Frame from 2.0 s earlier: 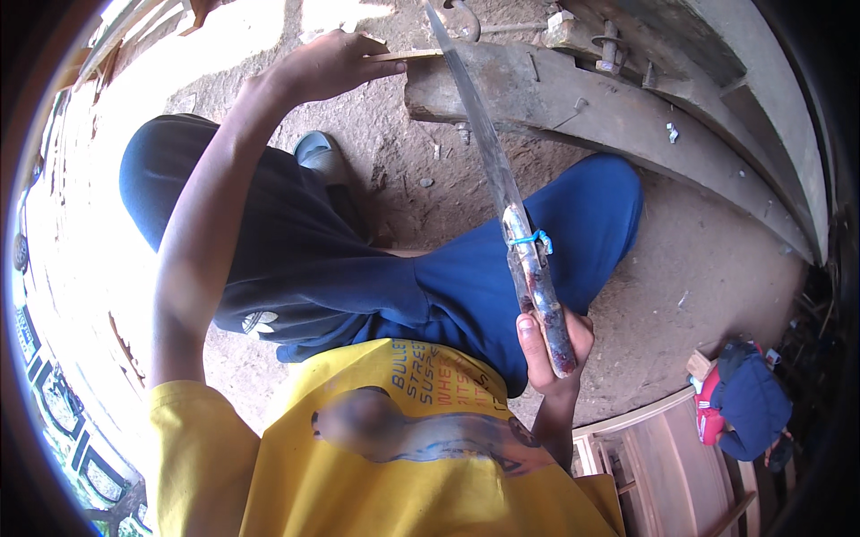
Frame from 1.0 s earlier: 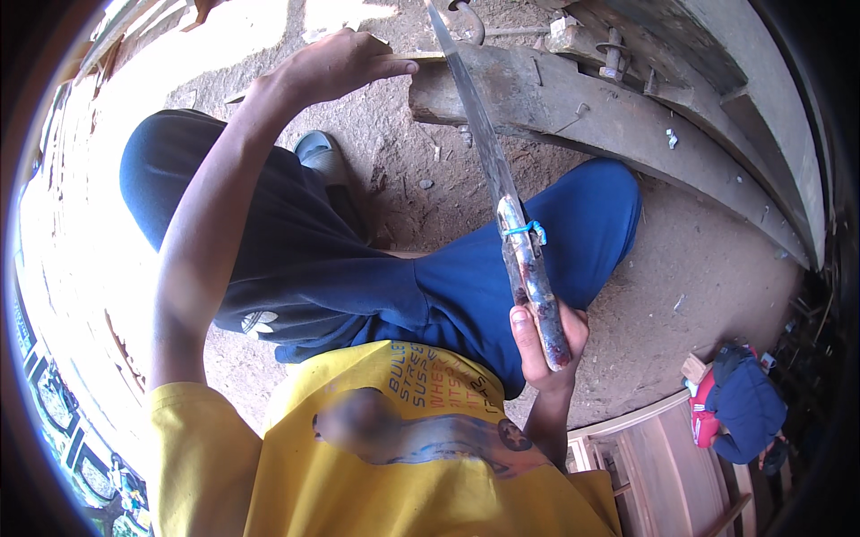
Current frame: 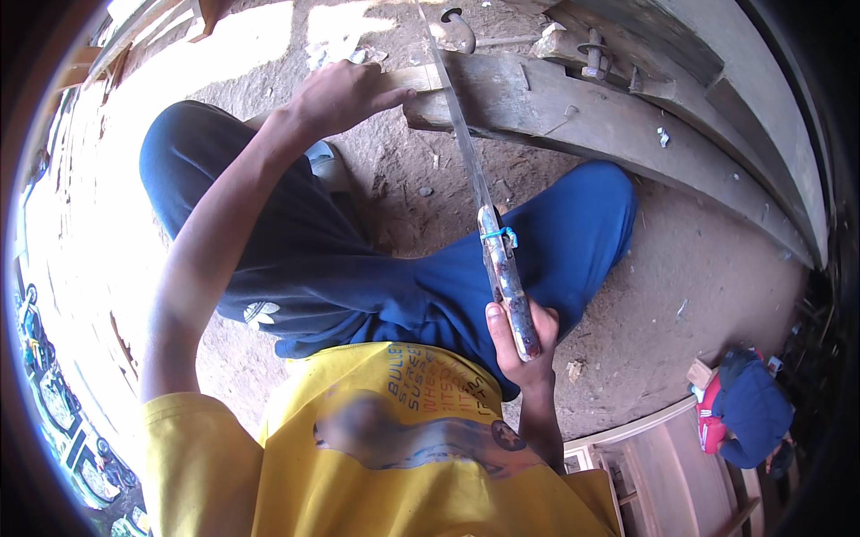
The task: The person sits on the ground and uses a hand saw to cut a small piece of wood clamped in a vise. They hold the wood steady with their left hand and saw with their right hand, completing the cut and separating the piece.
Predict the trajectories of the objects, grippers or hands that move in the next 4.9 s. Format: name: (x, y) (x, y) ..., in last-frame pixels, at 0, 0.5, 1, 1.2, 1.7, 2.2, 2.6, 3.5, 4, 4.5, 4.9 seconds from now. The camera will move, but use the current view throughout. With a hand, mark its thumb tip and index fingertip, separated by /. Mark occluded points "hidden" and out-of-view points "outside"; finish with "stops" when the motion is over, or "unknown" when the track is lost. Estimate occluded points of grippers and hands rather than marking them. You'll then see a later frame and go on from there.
hand saw with blue tie on handle: (484, 201) (481, 199) (479, 196) (486, 235) (478, 184) (473, 202) (459, 202) (475, 248) (458, 204) (475, 256) (472, 257)
thin wooden strip: (406, 79) (407, 83) (403, 84) (396, 86) (404, 86) (393, 112) (382, 109) (389, 97) (395, 97) (390, 99) (388, 95)
left hand: (408, 98)/(369, 91) (416, 102)/(376, 101) (416, 104)/(379, 98) (412, 105)/(375, 101) (415, 106)/(384, 104) (406, 128)/(369, 122) (398, 131)/(349, 113) (402, 117)/(370, 101) (400, 117)/(377, 93) stops
right hand: (491, 306)/(497, 318) (490, 305)/(495, 315) (496, 309)/(501, 319) (501, 329)/(504, 339) (500, 297)/(504, 314) (498, 303)/(498, 311) (484, 310)/(483, 312) (489, 341)/(495, 347) (471, 315)/(479, 327) (491, 342)/(486, 324) (487, 342)/(484, 331)

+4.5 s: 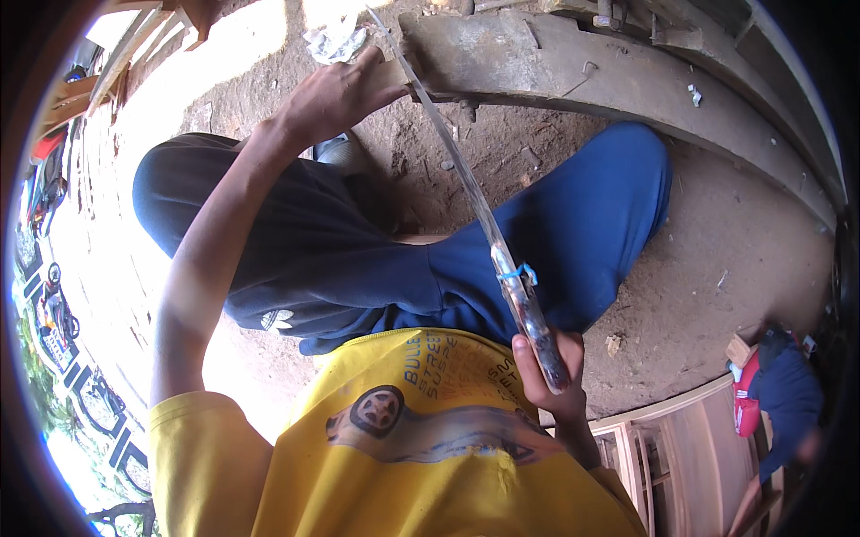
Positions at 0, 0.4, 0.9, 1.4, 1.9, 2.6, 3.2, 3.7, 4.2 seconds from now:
hand saw with blue tie on handle: (493, 235) (490, 236) (471, 177) (493, 245) (477, 193) (478, 209) (500, 244) (481, 185) (481, 234)
left hand: (398, 92)/(373, 68) (397, 95)/(378, 65) (400, 88)/(381, 59) (398, 86)/(380, 57) (399, 88)/(381, 55) (397, 88)/(380, 54) (396, 86)/(379, 51) (396, 83)/(373, 63) (379, 80)/(371, 61)
right hand: (513, 329)/(507, 308) (508, 329)/(505, 316) (497, 302)/(508, 318) (503, 338)/(509, 348) (497, 300)/(509, 319) (499, 305)/(505, 315) (513, 329)/(521, 342) (505, 303)/(504, 302) (496, 329)/(502, 329)

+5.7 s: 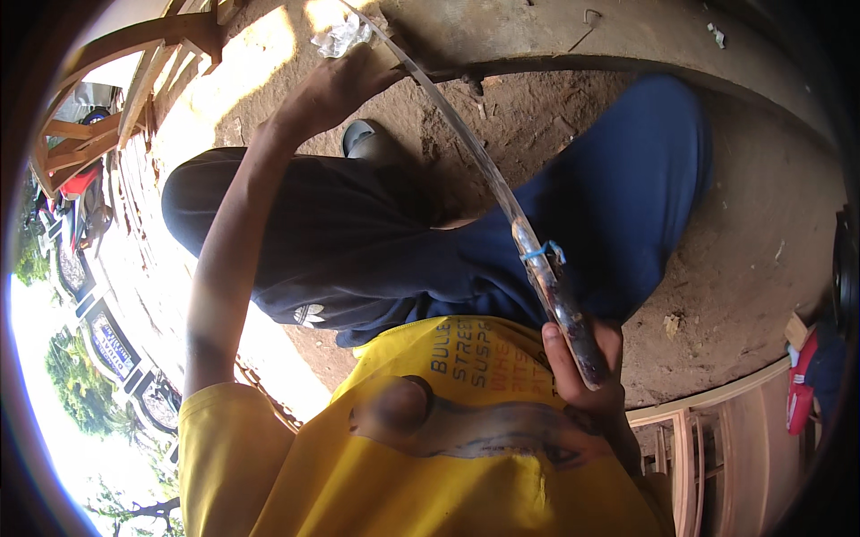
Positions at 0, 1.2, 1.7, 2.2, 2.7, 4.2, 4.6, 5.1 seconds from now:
hand saw with blue tie on handle: (516, 215) (491, 160) (504, 201) (524, 230) (485, 161) (507, 187) (520, 219) (512, 196)
thin wooden strip: (380, 56) (392, 53) (407, 75) (395, 61) stops
left hand: (391, 81)/(369, 66) (399, 80)/(377, 75) (393, 84)/(380, 82) (387, 72)/(373, 75) (384, 72)/(375, 77) (380, 72)/(374, 75) (383, 72)/(373, 74) (381, 75)/(376, 81)
right hand: (542, 314)/(535, 298) (532, 283)/(538, 299) (531, 310)/(531, 310) (549, 333)/(548, 321) (523, 290)/(531, 297) (543, 296)/(546, 304) (544, 316)/(544, 312) (544, 312)/(550, 321)

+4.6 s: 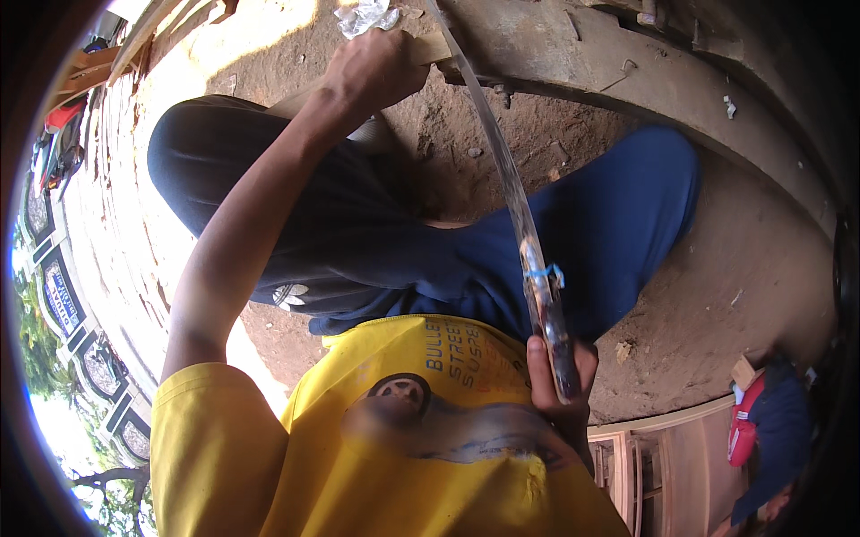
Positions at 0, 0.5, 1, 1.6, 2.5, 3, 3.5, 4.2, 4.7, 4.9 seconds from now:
hand saw with blue tie on handle: (525, 231) (521, 208) (505, 177) (512, 212) (515, 222) (496, 231) (564, 227) (552, 196) (530, 183) (531, 184)
thin wooden strip: (426, 50) (422, 50) (431, 57) (420, 54) (418, 50) (406, 35) (413, 33) (430, 42) (428, 49) (427, 51)
left hand: (412, 59)/(399, 59) (408, 62)/(399, 66) (410, 68)/(401, 73) (407, 64)/(394, 67) (406, 58)/(392, 62) (395, 49)/(380, 53) (402, 51)/(386, 43) (423, 55)/(420, 47) (439, 66)/(418, 62) (437, 61)/(416, 60)
right hand: (536, 325)/(535, 321) (535, 321)/(538, 330) (522, 305)/(520, 299) (530, 324)/(524, 316) (528, 318)/(521, 303) (516, 354)/(519, 345) (568, 345)/(575, 333) (567, 331)/(574, 314) (555, 316)/(555, 314) (552, 317)/(555, 321)

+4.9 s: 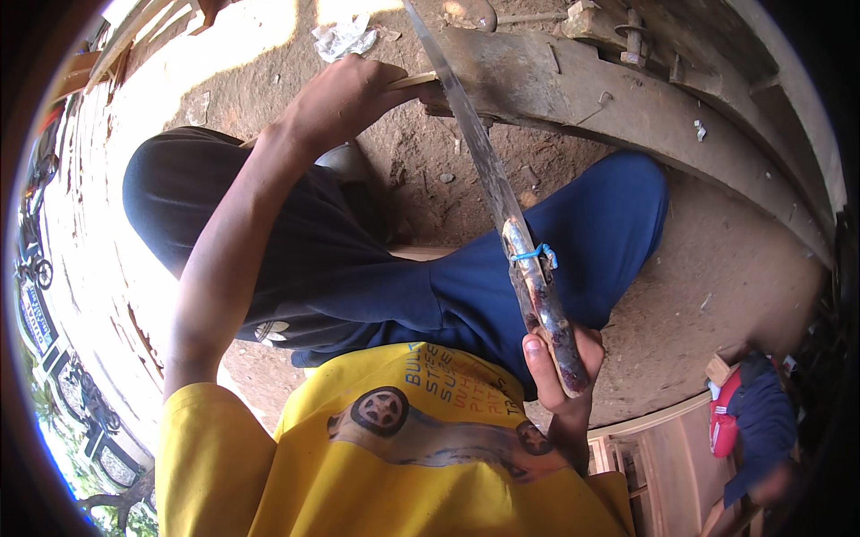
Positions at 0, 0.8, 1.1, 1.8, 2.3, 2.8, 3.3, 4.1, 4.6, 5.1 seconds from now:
hand saw with blue tie on handle: (508, 215) (507, 210) (508, 211) (500, 208) (500, 194) (488, 172) (498, 182) stops
thin wooden strip: (408, 82) (410, 76) (412, 73) (412, 71) (407, 64) (414, 71) (414, 70) (403, 75) (344, 95) (344, 95)
left hand: (418, 92)/(397, 89) (415, 86)/(408, 88) (415, 84)/(413, 84) (419, 85)/(401, 88) (425, 82)/(393, 98) (404, 85)/(386, 71) (400, 81)/(382, 70) (406, 97)/(390, 59) (392, 113)/(430, 62) (390, 318)/(475, 214)
right hand: (531, 338)/(533, 342) (529, 334)/(529, 334) (529, 336)/(531, 343) (518, 330)/(517, 326) (515, 307)/(519, 313) (506, 286)/(507, 296) (516, 298)/(523, 308) stops

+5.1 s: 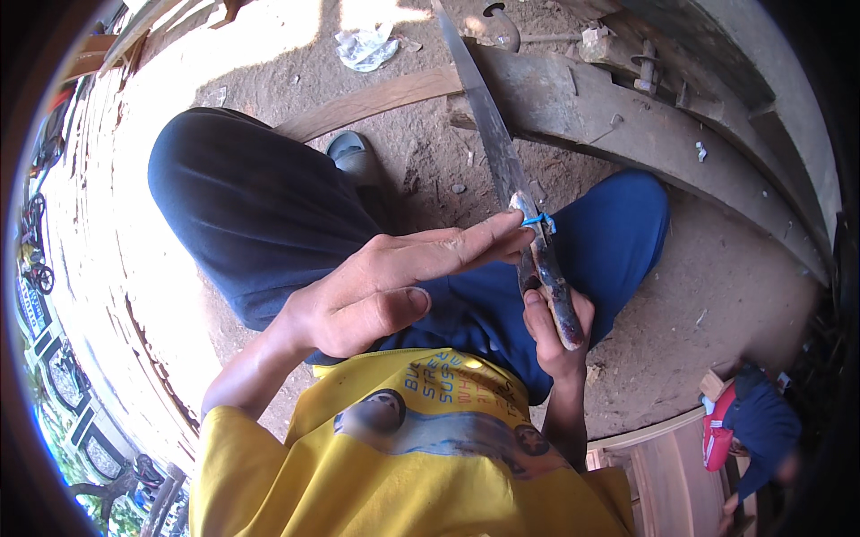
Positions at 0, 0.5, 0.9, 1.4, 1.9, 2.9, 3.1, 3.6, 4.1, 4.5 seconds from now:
hand saw with blue tie on handle: (512, 187) (513, 189) (511, 186) (510, 201) (524, 275) (506, 191) (520, 246) (490, 194) (506, 268) (524, 275)
thin wooden strip: (375, 101) (375, 101) (375, 101) (442, 80) (443, 77) (447, 82) (441, 81) (441, 78) (438, 75) (445, 89)
left hand: (429, 301)/(501, 216) (465, 305)/(511, 257) (418, 112)/(400, 51) (422, 87)/(415, 85) (416, 85)/(411, 87) (423, 92)/(419, 93) (418, 90)/(415, 91) (418, 88)/(408, 88) (413, 78)/(401, 82) (418, 94)/(413, 93)
right hand: (528, 298)/(530, 305) (526, 297)/(527, 303) (524, 294)/(527, 304) (522, 312)/(524, 319) (532, 372)/(530, 368) (517, 299)/(517, 307) (527, 338)/(529, 352) (494, 311)/(503, 325) (510, 345)/(518, 356) (532, 359)/(537, 367)

